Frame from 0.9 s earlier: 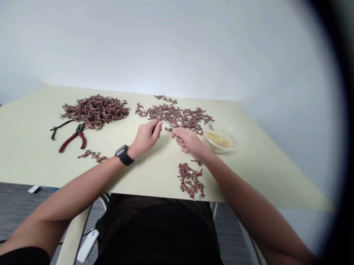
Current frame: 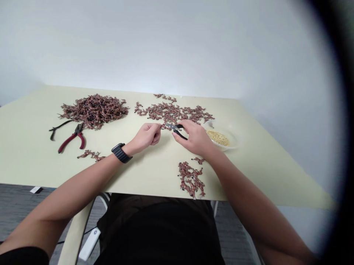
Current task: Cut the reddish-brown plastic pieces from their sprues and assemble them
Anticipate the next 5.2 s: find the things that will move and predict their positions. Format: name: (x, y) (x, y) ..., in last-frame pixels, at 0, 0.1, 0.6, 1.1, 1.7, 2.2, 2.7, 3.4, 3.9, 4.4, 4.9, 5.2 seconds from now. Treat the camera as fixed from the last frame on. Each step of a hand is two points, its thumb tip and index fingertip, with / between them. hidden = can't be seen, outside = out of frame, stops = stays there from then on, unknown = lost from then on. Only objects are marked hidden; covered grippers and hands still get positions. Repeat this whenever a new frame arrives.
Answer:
left hand: (164, 123)/(153, 137) (163, 123)/(154, 137) (164, 123)/(159, 136) (164, 121)/(162, 131) (165, 127)/(158, 134) (165, 123)/(159, 134) (166, 123)/(162, 136) (160, 120)/(157, 131) (159, 125)/(150, 134) (162, 118)/(166, 123) (166, 128)/(167, 122) (164, 123)/(169, 124)
right hand: (175, 133)/(175, 126) (175, 133)/(175, 126) (167, 133)/(171, 138) (169, 132)/(174, 135) (171, 126)/(171, 139) (174, 132)/(176, 128) (172, 132)/(175, 132) (175, 128)/(178, 132) (172, 134)/(173, 130) (174, 133)/(175, 127) (171, 131)/(172, 141) (174, 132)/(176, 130)

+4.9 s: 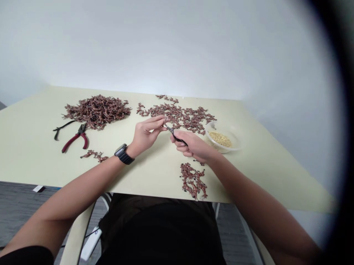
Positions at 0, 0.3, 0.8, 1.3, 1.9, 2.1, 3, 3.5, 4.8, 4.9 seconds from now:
black-handled pliers: (174, 133) (180, 128) (178, 130) (176, 132) (181, 128) (180, 129) (179, 129) (175, 129) (179, 129) (179, 129)
reddish-brown plastic figure: (165, 122) (168, 126) (168, 129) (167, 126) (168, 127) (168, 127) (165, 128) (167, 126) hidden hidden
left hand: (169, 129)/(170, 123) (167, 124)/(172, 125) (167, 127)/(173, 127) (169, 130)/(171, 123) (168, 128)/(169, 122) (169, 127)/(170, 124) (166, 124)/(159, 135) (169, 124)/(166, 137) unknown
right hand: (174, 132)/(175, 142) (177, 133)/(179, 131) (177, 136)/(177, 130) (173, 136)/(174, 138) (179, 132)/(181, 129) (179, 133)/(180, 126) (178, 134)/(179, 128) (173, 133)/(178, 135) stops

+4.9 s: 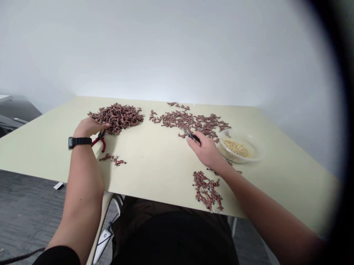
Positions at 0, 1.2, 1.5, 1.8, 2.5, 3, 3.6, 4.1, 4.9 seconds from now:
black-handled pliers: (192, 136) (188, 145) stops
reddish-brown plastic figure: (118, 160) (131, 150) (164, 132) (184, 143) (184, 150) (181, 146) stops
right hand: (188, 138)/(191, 141) (185, 147)/(188, 139) (221, 124)/(214, 128) (230, 145)/(228, 145) (228, 143)/(230, 145) (213, 131)/(213, 133) (186, 149)/(186, 149) (182, 151)/(186, 152) (185, 143)/(188, 148)

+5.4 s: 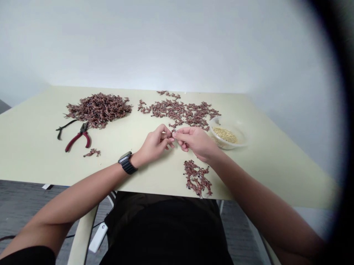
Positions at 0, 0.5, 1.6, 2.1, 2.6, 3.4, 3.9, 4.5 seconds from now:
left hand: (174, 138)/(169, 137) (171, 138)/(168, 138) (174, 136)/(172, 134) (169, 131)/(170, 133) (170, 129)/(172, 133) (178, 136)/(178, 135) (176, 134)/(175, 136) (176, 135)/(175, 146)
right hand: (170, 135)/(176, 141) (171, 133)/(174, 137) (220, 131)/(222, 133) unknown

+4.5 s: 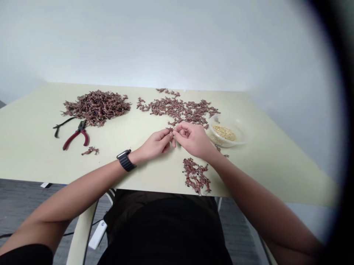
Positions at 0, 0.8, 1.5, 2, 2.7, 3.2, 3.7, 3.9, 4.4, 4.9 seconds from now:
left hand: (176, 132)/(174, 144) (175, 136)/(171, 145) (177, 136)/(171, 148) (173, 138)/(169, 146) (171, 139)/(173, 143) (172, 140)/(171, 148) (173, 137)/(175, 145) (173, 140)/(178, 141) stops

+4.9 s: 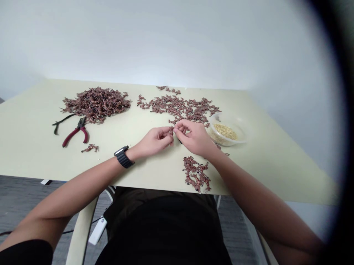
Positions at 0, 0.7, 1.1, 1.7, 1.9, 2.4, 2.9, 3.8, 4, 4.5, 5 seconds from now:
left hand: (172, 138)/(172, 143) (173, 139)/(173, 145) (173, 140)/(173, 146) (172, 140)/(171, 145) (172, 142)/(175, 140) (173, 136)/(174, 142) (173, 136)/(172, 143) (173, 135)/(175, 143) (174, 136)/(171, 145) (172, 134)/(173, 140) (174, 136)/(174, 135)

